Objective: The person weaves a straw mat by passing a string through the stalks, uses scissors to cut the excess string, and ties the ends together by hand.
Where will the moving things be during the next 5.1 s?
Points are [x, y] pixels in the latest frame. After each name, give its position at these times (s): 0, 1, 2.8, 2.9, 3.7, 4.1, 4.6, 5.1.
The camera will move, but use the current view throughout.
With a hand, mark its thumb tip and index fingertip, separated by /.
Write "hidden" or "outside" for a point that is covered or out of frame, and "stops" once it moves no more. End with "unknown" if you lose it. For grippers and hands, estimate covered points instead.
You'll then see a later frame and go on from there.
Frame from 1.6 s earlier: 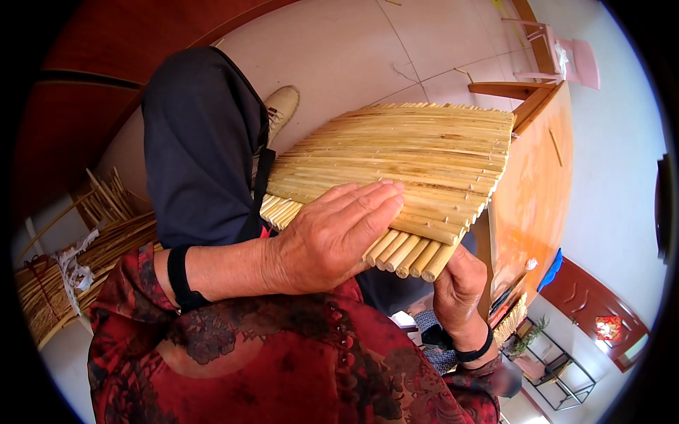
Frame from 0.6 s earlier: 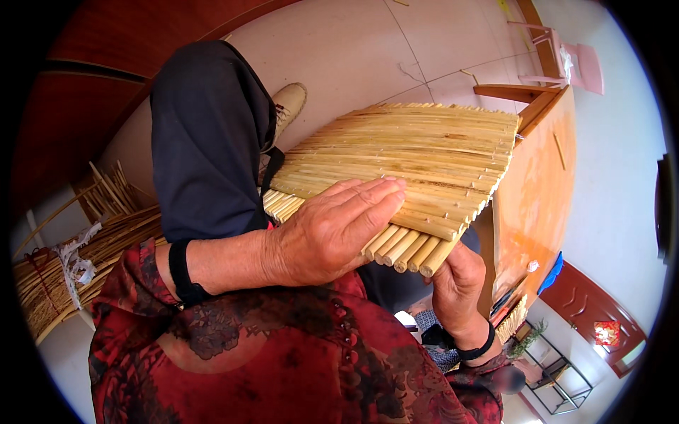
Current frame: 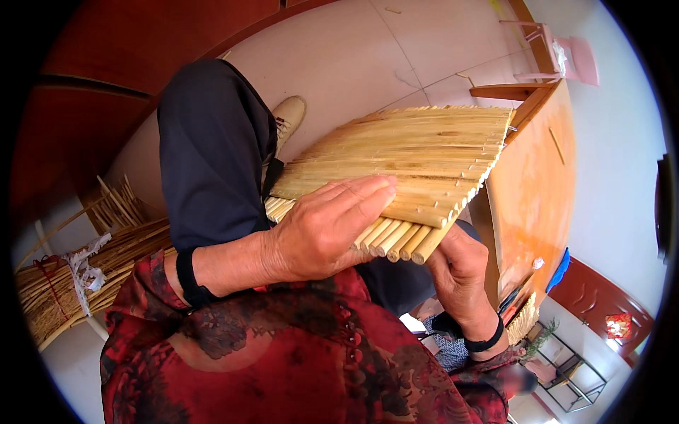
left hand: [379, 245]/[393, 188] [378, 242]/[390, 194] [386, 246]/[399, 196] [386, 246]/[399, 195] [390, 236]/[398, 187] [385, 230]/[396, 183] [384, 229]/[394, 182] [388, 232]/[399, 182]
right hand: [419, 241]/[418, 224] [420, 248]/[418, 225] [427, 252]/[428, 231] [427, 252]/[427, 231] [431, 240]/[428, 221] [428, 243]/[425, 228] [427, 240]/[423, 224] [430, 229]/[420, 213]

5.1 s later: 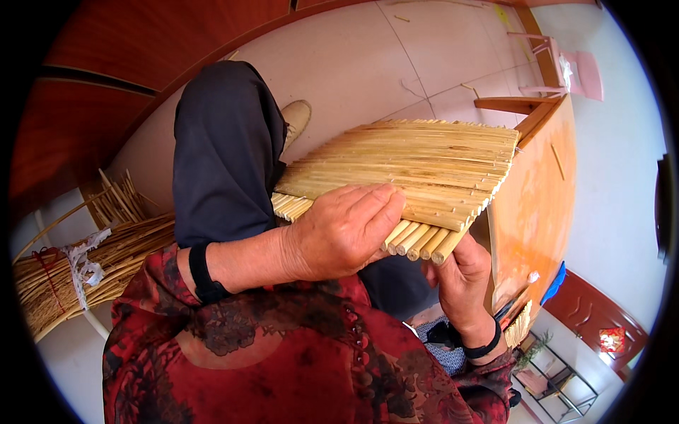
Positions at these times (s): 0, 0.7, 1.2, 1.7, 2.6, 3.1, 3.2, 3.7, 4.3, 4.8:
woven straw mat: [412, 172] [419, 170] [413, 168] [419, 173] [510, 217] [483, 190] [488, 193] [489, 182] [480, 187] [476, 189]
white string with needle: hidden [413, 257] [402, 253] hidden hidden hidden hidden [430, 266] [457, 336] [443, 276]
left hand: [391, 242]/[404, 194] [389, 238]/[410, 196] [385, 232]/[408, 192] [386, 217]/[418, 195] [428, 272]/[458, 271] [390, 248]/[424, 251] [392, 251]/[425, 257] [392, 256]/[420, 254] [395, 248]/[423, 251] [392, 247]/[427, 250]
right hand: [432, 241]/[423, 225] [441, 225]/[431, 224] [445, 214]/[425, 211] [520, 193]/[468, 183] [469, 308]/[483, 277] [420, 296]/[429, 293] [408, 290]/[415, 291] [405, 284]/[410, 282] [519, 313]/[502, 315] [482, 270]/[493, 256]

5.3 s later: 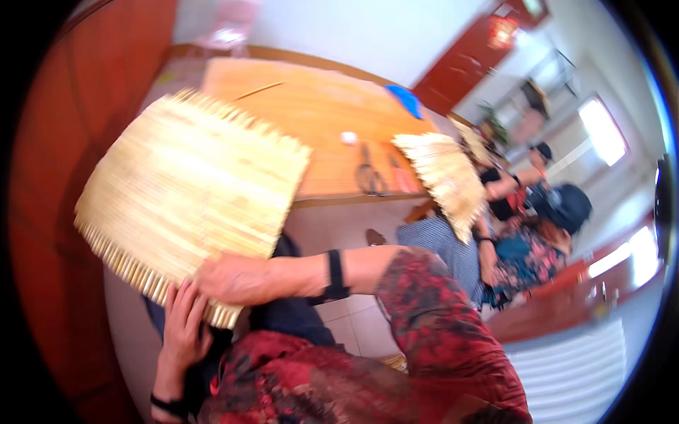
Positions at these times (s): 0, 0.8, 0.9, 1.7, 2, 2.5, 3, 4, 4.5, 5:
woven straw mat: [193, 196] [201, 194] [203, 191] [191, 194] [179, 225] [180, 235] [181, 235] [178, 230] [176, 233] hidden
white string with needle: hidden hidden hidden hidden [273, 248] [284, 230] [284, 219] [226, 276] [229, 274] [230, 281]
left hand: [200, 324]/[203, 296] [214, 308]/[196, 279] [212, 300]/[193, 273] [225, 323]/[200, 288] [223, 335]/[206, 289] [196, 301]/[201, 285] [198, 301]/[189, 283] [197, 318]/[201, 305] [202, 304]/[204, 285] unknown
right hand: [222, 293]/[215, 288] [185, 310]/[195, 309] [178, 324]/[190, 324] [196, 266]/[204, 270] [319, 202]/[323, 196] [341, 144]/[343, 137] [338, 113]/[339, 114] [233, 271]/[224, 269] [244, 302]/[237, 300] [242, 303]/[237, 301]

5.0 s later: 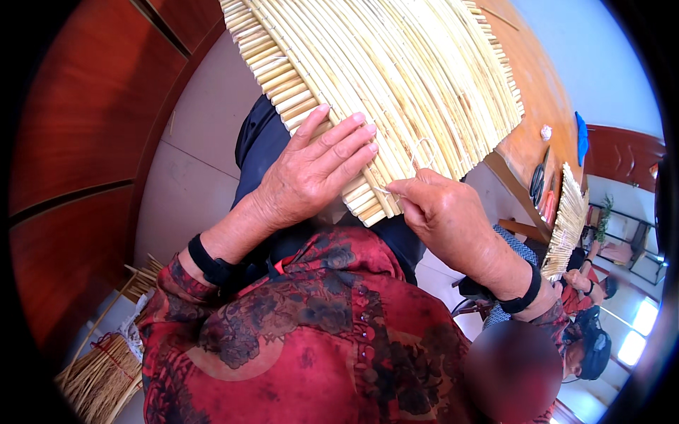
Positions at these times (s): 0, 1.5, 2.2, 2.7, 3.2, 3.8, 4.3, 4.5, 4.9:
woven straw mat: hidden [371, 63] [369, 70] [391, 64] [508, 96] [392, 207] [402, 170] [411, 171] [402, 176]
white string with needle: [411, 166] [392, 188] [411, 172] [430, 173] [566, 159] hidden hidden hidden hidden
right hand: [407, 200]/[399, 192] [410, 192]/[408, 189] [428, 211]/[430, 210] [481, 183]/[480, 177] [605, 111]/[599, 100] [549, 111]/[535, 103] [556, 144]/[550, 134] [563, 162]/[558, 144] [567, 155]/[562, 142]

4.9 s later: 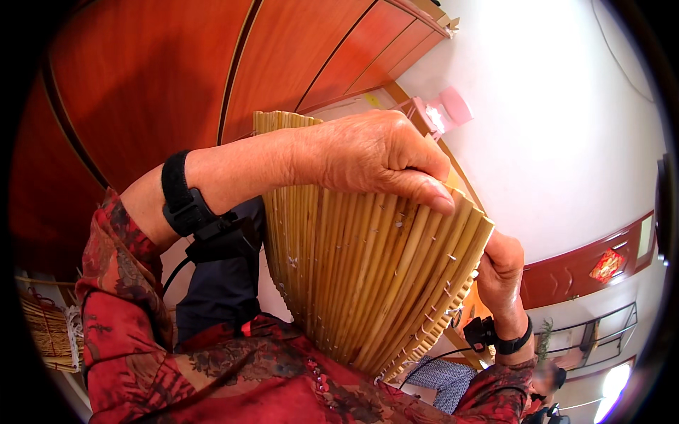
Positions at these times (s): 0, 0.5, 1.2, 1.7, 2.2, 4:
woven straw mat: [359, 252] [357, 264] [355, 261] [354, 261] [350, 263] [313, 168]
left hand: [441, 206]/[417, 194] [441, 219]/[420, 199] [439, 213]/[417, 193] [435, 215]/[411, 192] [432, 215]/[414, 193] [350, 56]/[340, 72]
right hand: [462, 245]/[455, 236] [460, 257]/[453, 246] [456, 250]/[450, 243] [456, 246]/[446, 242] [438, 258]/[431, 237] [412, 118]/[413, 99]

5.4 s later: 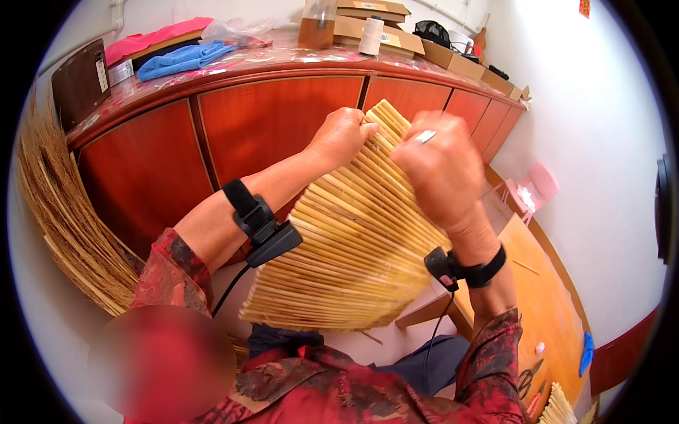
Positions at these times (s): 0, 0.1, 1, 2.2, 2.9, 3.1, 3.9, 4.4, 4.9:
woven straw mat: [350, 238] [364, 227] [429, 242] [436, 266] [427, 244] [439, 245] [457, 316] [437, 328] [434, 328]
white string with needle: hidden [420, 140] hidden hidden [421, 228] [412, 251] hidden hidden hidden
left hand: [380, 131]/[368, 137] [383, 134]/[372, 139] [435, 195]/[423, 197] [417, 224]/[422, 224] [400, 209]/[401, 208] [408, 225]/[411, 211] [416, 378]/[433, 376] [375, 358]/[399, 357] [388, 341]/[407, 338]
right hand: [411, 154]/[408, 151] [458, 125]/[451, 125] [449, 232]/[449, 233] [457, 221]/[446, 227] [427, 250]/[415, 254] [450, 250]/[432, 253] [450, 373]/[451, 359] [453, 386]/[435, 371] [441, 390]/[427, 377]

